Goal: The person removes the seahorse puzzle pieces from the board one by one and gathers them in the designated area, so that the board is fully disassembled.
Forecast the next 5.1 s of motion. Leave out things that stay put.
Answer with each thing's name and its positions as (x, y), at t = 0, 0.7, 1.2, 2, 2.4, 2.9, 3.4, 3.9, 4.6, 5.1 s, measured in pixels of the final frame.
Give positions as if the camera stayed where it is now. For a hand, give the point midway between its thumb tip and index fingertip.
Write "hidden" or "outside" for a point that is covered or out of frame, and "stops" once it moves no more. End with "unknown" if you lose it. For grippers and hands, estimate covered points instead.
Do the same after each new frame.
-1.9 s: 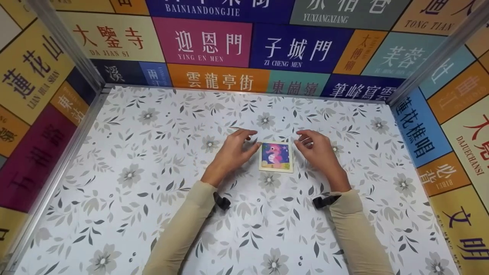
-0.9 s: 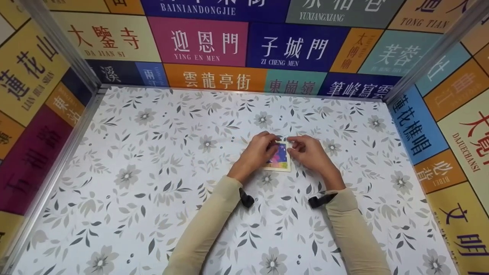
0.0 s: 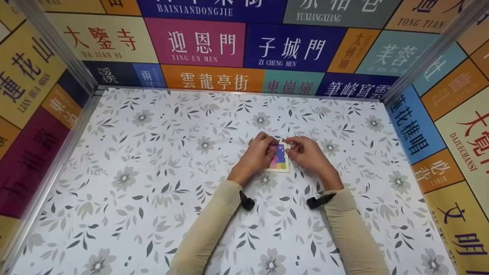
blue puzzle piece with white stars: (280, 147) (280, 147) (280, 147) (281, 148) (281, 147) (280, 148) (281, 148) (280, 146) (250, 142) (249, 143)
left hand: (281, 143) (282, 142) (284, 145) (285, 145) (285, 144) (286, 144) (284, 144) (283, 143) (253, 137) (252, 140)

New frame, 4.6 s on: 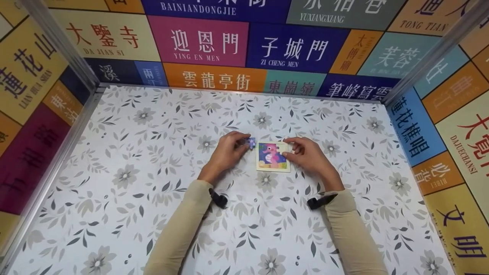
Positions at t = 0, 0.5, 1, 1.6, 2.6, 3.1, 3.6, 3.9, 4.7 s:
left hand: (255, 137) (254, 139) (254, 139) (255, 138) (282, 145) stops

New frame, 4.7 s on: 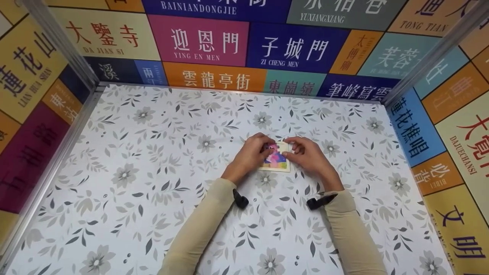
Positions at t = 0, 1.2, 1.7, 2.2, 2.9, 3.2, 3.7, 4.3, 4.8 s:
pink seahorse head puzzle piece: (273, 147) (239, 141) stops
left hand: (280, 143) (243, 138) (243, 140) (243, 140) (245, 136) (263, 142) (274, 146) stops

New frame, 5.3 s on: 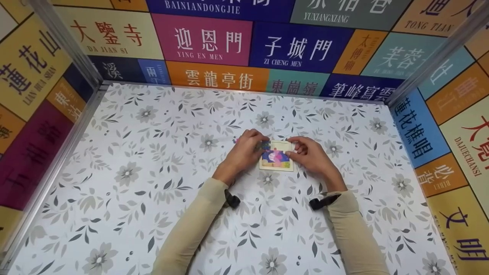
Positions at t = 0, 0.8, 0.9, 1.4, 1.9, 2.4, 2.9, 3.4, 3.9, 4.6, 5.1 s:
teal and blue corner puzzle piece: (266, 145) (260, 142) (258, 141) (239, 133) (227, 138) stops
left hand: (272, 141) (265, 136) (263, 136) (243, 129) (231, 134) (231, 138) (233, 135) (264, 142) (285, 149) stops

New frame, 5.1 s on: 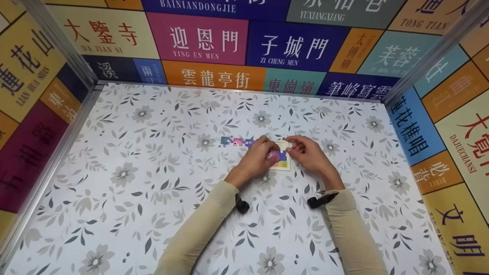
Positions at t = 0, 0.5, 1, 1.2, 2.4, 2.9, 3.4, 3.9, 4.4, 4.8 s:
dark blue edge puzzle piece: (283, 156) (282, 155) (282, 155) (282, 155) (262, 145) (243, 140) (219, 136) stops
left hand: (283, 150) (284, 150) (284, 149) (284, 149) (264, 140) (244, 136) (222, 132) stops

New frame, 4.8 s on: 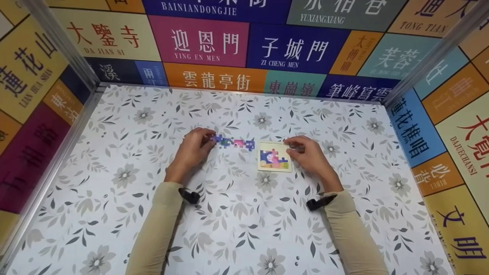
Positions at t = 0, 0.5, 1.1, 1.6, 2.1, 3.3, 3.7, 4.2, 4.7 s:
dark blue edge puzzle piece: (217, 138) (227, 141) (243, 150) (248, 154) (249, 154) hidden hidden hidden hidden
left hand: (220, 135) (228, 137) (244, 147) (251, 151) (251, 152) (278, 154) (279, 154) (279, 152) (278, 149)

